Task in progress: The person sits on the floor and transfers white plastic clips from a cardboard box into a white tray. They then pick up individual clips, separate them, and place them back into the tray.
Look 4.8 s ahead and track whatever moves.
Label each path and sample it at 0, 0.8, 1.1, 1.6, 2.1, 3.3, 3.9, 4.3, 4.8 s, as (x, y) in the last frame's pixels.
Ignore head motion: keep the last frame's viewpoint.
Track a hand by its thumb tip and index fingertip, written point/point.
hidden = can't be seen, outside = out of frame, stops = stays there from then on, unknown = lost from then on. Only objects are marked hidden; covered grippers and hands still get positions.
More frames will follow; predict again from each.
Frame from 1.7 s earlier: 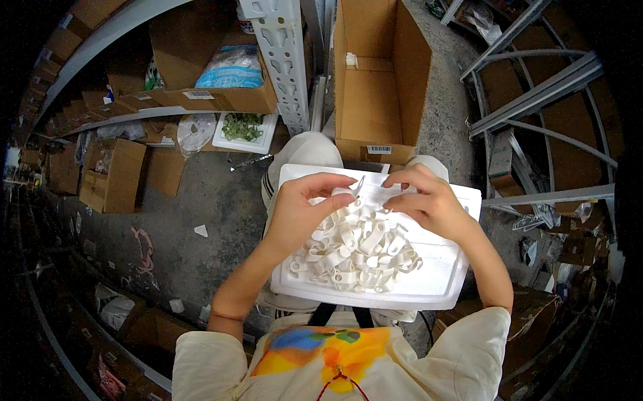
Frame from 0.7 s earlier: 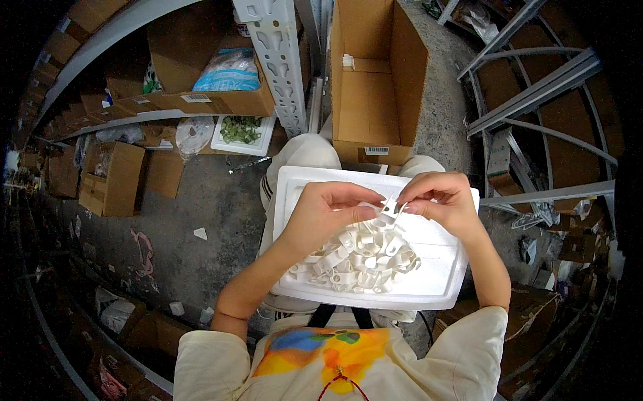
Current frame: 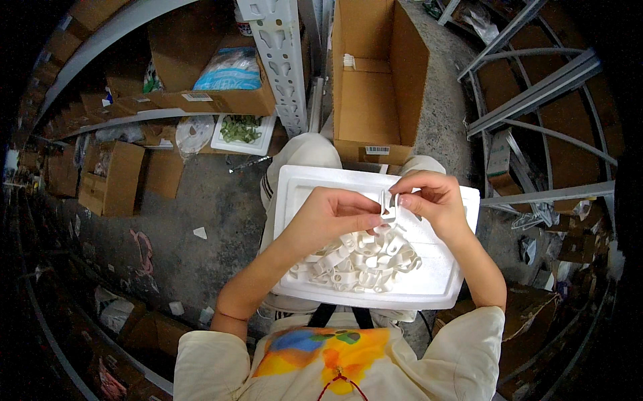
white plastic clip: (384, 209) (384, 223) (379, 219) (373, 206) (371, 201) (391, 212) (388, 206) (381, 209) (377, 215)
white plastic clip: (393, 209) (402, 204) (417, 199) (409, 201) (404, 208) (402, 210) (400, 211) stops
left hand: (376, 222)/(379, 212) (378, 242)/(384, 201) (374, 237)/(378, 207) (367, 222)/(371, 203) (366, 214)/(370, 200) (383, 224)/(388, 214) (378, 208)/(386, 209) (382, 221)/(387, 211) (380, 232)/(381, 219)
right hand: (398, 203)/(392, 190) (410, 189)/(409, 182) (425, 184)/(421, 175) (418, 193)/(411, 186) (413, 198)/(410, 193) (402, 190)/(396, 187) (405, 191)/(401, 186) (404, 189)/(400, 188) (407, 206)/(394, 188)

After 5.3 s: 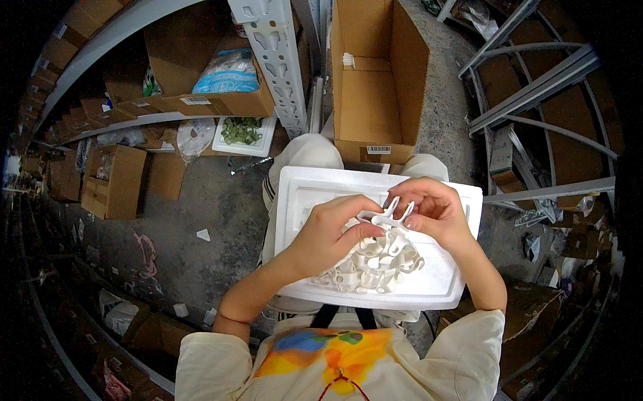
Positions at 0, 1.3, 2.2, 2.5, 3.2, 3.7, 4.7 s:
white plastic clip: (378, 216) (382, 240) (384, 240) (383, 243) (382, 245) (380, 230) (380, 219)
white plastic clip: (400, 217) (400, 229) (400, 236) (400, 239) (399, 242) (399, 238) (397, 235)
left hand: (379, 233)/(376, 216) (380, 253)/(381, 231) (373, 252)/(375, 233) (371, 255)/(375, 236) (370, 256)/(381, 235) (377, 250)/(387, 209) (374, 235)/(371, 182)
right hand: (403, 228)/(393, 192) (407, 232)/(396, 221) (398, 251)/(393, 212) (397, 253)/(393, 218) (399, 248)/(403, 231) (401, 246)/(412, 229) (407, 244)/(407, 225)

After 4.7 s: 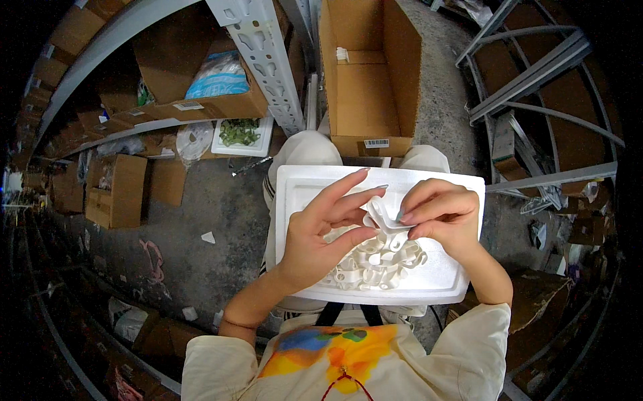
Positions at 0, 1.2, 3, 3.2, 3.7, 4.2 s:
white plastic clip: (378, 216) (369, 227) (387, 222) (388, 222) (379, 226) (371, 212)
white plastic clip: (396, 231) (386, 230) (396, 214) (396, 215) (387, 221) (382, 205)
left hand: (373, 232)/(366, 178) (364, 233)/(366, 205) (360, 258)/(375, 247) (359, 259)/(377, 247) (355, 261)/(368, 250) (371, 234)/(369, 193)
right hand: (407, 239)/(406, 220) (399, 241)/(393, 222) (409, 196)/(395, 199) (410, 198)/(394, 205) (392, 209)/(378, 205) (397, 193)/(386, 186)

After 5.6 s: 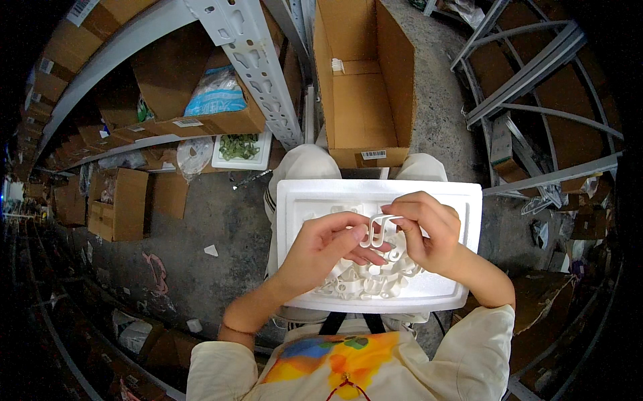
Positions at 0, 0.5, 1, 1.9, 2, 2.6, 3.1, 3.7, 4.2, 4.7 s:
white plastic clip: (369, 232) (373, 224) (367, 222) (349, 211) (351, 211) (362, 212) (365, 211) (369, 216) (373, 223) (370, 222)
white plastic clip: (381, 227) (384, 223) (376, 218) (356, 208) (358, 207) (368, 209) (371, 207) (375, 211) (378, 220) (376, 218)
white plastic clip: hidden hidden hidden (403, 251) (408, 242) (397, 224) (397, 220) (385, 219) (384, 231) (386, 224)
left hand: (360, 227)/(376, 233) (381, 228)/(393, 229) (369, 222)/(381, 229) (348, 218)/(359, 219) (351, 217)/(362, 219) (360, 215)/(375, 216) (361, 215)/(375, 210) (369, 216)/(384, 212) (378, 234)/(387, 223) (378, 235)/(385, 221)
right hand: (397, 219)/(392, 210) (396, 221)/(389, 209) (390, 220)/(384, 205) (409, 260)/(411, 244) (414, 250)/(420, 235) (402, 236)/(398, 209) (403, 218)/(402, 199) (394, 214)/(395, 200) (395, 225)/(394, 211) (399, 224)/(401, 214)

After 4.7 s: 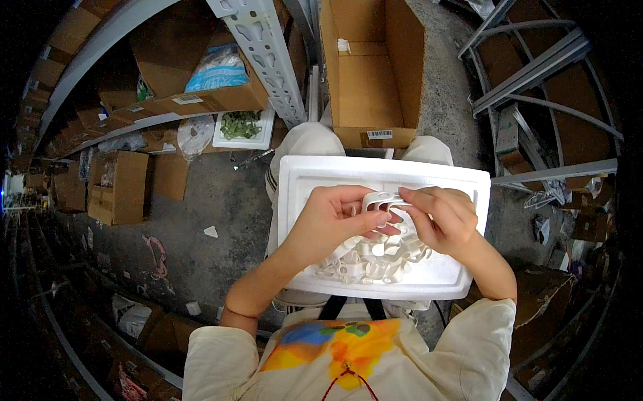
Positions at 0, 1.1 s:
right hand: (405, 205)/(408, 195) (403, 212)/(392, 194)

